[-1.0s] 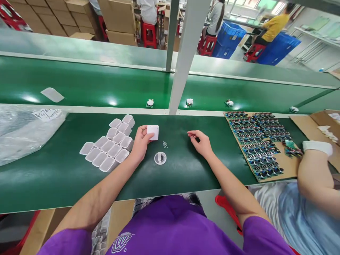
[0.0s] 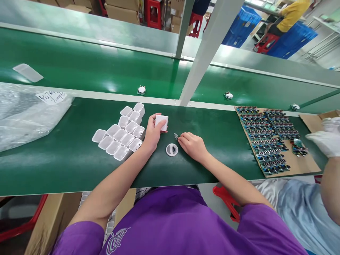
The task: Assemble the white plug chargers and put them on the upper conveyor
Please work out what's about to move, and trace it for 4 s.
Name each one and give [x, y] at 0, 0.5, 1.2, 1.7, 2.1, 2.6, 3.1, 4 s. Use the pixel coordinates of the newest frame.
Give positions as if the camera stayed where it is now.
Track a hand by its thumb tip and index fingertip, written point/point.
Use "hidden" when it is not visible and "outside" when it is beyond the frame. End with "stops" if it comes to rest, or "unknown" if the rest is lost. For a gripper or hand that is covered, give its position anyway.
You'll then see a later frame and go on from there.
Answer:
white charger shell: [161, 123] [186, 129] [184, 126] [185, 127] [187, 127] [184, 125] [185, 130] [182, 133]
left hand: [165, 119]/[160, 115] [185, 134]/[174, 129] [180, 140]/[180, 125] [186, 143]/[180, 131] [188, 145]/[179, 130] [181, 135]/[175, 126] [178, 135]/[180, 132] [176, 137]/[177, 136]
right hand: [178, 139]/[179, 143] [187, 130]/[186, 133] [187, 133]/[185, 133] [188, 132]/[186, 132] [188, 133]/[187, 133] [185, 135]/[180, 129] [183, 133]/[179, 133] [181, 135]/[175, 135]

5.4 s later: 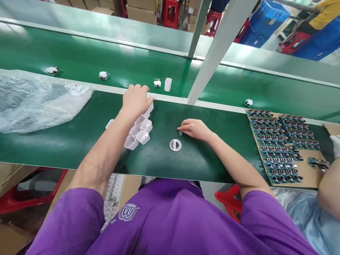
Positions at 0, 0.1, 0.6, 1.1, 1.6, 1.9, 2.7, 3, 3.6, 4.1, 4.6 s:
white charger shell: [150, 106] [150, 106] [181, 110] [188, 125] [187, 134] [186, 131] [184, 132] [186, 131] [185, 129] [181, 131] [179, 130]
left hand: [157, 98]/[150, 96] [157, 101]/[147, 100] [179, 105]/[178, 104] [192, 131]/[186, 121] [195, 143]/[183, 131] [194, 140]/[186, 124] [191, 142]/[184, 126] [194, 142]/[186, 127] [190, 134]/[187, 121] [182, 127]/[185, 123] [183, 127]/[187, 123]
right hand: [181, 129]/[177, 131] [180, 130]/[178, 132] [189, 123]/[187, 125] [200, 123]/[197, 123] [196, 128]/[192, 129] [197, 128]/[194, 127] [192, 133]/[188, 127] [194, 129]/[190, 124] [193, 129]/[188, 123] [189, 133]/[185, 124] [187, 137]/[186, 124]

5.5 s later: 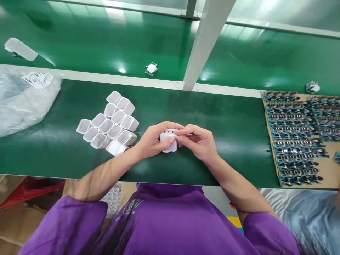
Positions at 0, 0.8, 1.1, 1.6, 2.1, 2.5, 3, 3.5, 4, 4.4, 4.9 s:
white charger shell: [168, 140] [167, 141] [170, 139] [159, 125] [167, 136] [171, 142] [167, 147] [171, 144] [172, 144] [171, 132] [156, 124]
white plastic ring tool: [167, 146] [167, 146] [167, 146] [166, 146] [195, 131] [190, 135] [185, 137] [186, 138] [184, 138] [187, 135] [170, 147]
left hand: [176, 137]/[183, 129] [173, 138]/[179, 131] [174, 133]/[176, 126] [163, 114]/[164, 112] [175, 130]/[171, 122] [178, 135]/[175, 129] [175, 140]/[174, 136] [173, 139]/[173, 134] [176, 142]/[178, 138] [170, 127]/[170, 121] [154, 107]/[159, 112]
right hand: [177, 140]/[175, 135] [175, 139]/[173, 137] [176, 134]/[172, 131] [162, 153]/[164, 141] [193, 123]/[191, 121] [188, 128]/[184, 126] [183, 135]/[178, 133] [183, 134]/[181, 130] [181, 136]/[177, 133] [182, 129]/[181, 127] [162, 139]/[165, 126]

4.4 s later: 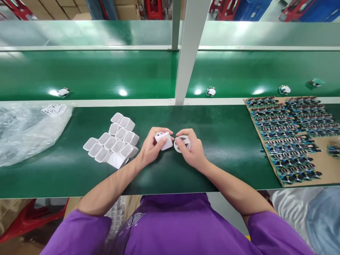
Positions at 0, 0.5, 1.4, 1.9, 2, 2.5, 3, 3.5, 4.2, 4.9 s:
white charger shell: [164, 140] [152, 135] [123, 95] stops
white charger shell: [117, 118] [117, 118] [117, 118] [120, 120] [119, 120] [125, 117] [165, 151] [168, 155] [166, 138] [172, 141]
white plastic ring tool: [182, 144] [169, 156] stops
left hand: [166, 137]/[166, 132] [151, 122]/[156, 126] [147, 124]/[147, 119] [123, 122]/[127, 114] [123, 123]/[127, 116] [125, 118]/[118, 112] [167, 137]/[172, 142] [171, 140]/[177, 145] [164, 136]/[168, 126] [175, 146]/[173, 133]
right hand: [176, 139]/[175, 137] [160, 149]/[162, 137] [161, 110]/[155, 108] [173, 139]/[173, 142] [173, 139]/[175, 144] [175, 140]/[174, 143] [182, 134]/[179, 137] [180, 137]/[176, 139] [176, 145]/[174, 148] [180, 140]/[176, 142]

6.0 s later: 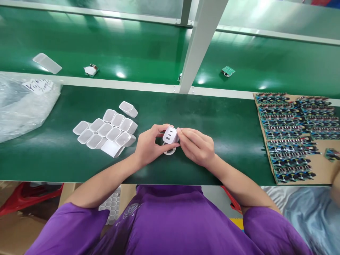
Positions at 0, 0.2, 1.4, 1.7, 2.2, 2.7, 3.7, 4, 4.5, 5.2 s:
white charger shell: [171, 136] [174, 133] [170, 141] [170, 141] [173, 144] [219, 84] [85, 84] stops
white charger shell: [128, 109] [128, 109] [128, 109] [128, 109] [128, 109] [128, 109] [130, 110] [131, 108] [155, 110] [168, 130]
left hand: [180, 144]/[170, 128] [179, 141]/[172, 127] [172, 138]/[177, 135] [171, 140]/[176, 137] [169, 131]/[176, 129] [158, 118]/[164, 115] [134, 110]/[135, 100] [132, 112]/[130, 102] [154, 110]/[149, 109] [163, 123]/[171, 125]
right hand: [181, 139]/[173, 134] [184, 133]/[176, 131] [175, 141]/[174, 137] [174, 141]/[173, 139] [181, 133]/[175, 131] [211, 93]/[216, 78] [173, 131]/[175, 135] [174, 132]/[174, 136] [174, 133]/[175, 135] [183, 128]/[183, 129]

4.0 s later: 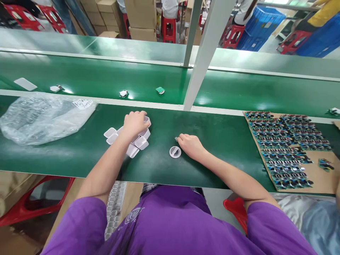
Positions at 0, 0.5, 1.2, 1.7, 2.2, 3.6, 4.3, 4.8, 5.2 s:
white charger shell: [146, 120] [166, 120] [175, 136] [173, 143] [176, 139] [176, 138] [168, 132] [172, 134] [174, 142]
left hand: [147, 123]/[146, 116] [166, 119]/[162, 119] [173, 128]/[178, 131] [181, 149]/[172, 136] [178, 140]/[179, 132] [180, 141]/[177, 132] [173, 131]/[171, 124] [176, 136]/[175, 128] [177, 140]/[181, 133]
right hand: [180, 139]/[179, 144] [180, 140]/[180, 143] [188, 131]/[188, 134] [191, 131]/[189, 135] [185, 136]/[184, 137] [185, 135]/[180, 134] [195, 159]/[193, 162] [192, 174]/[192, 177] [185, 129]/[184, 132]

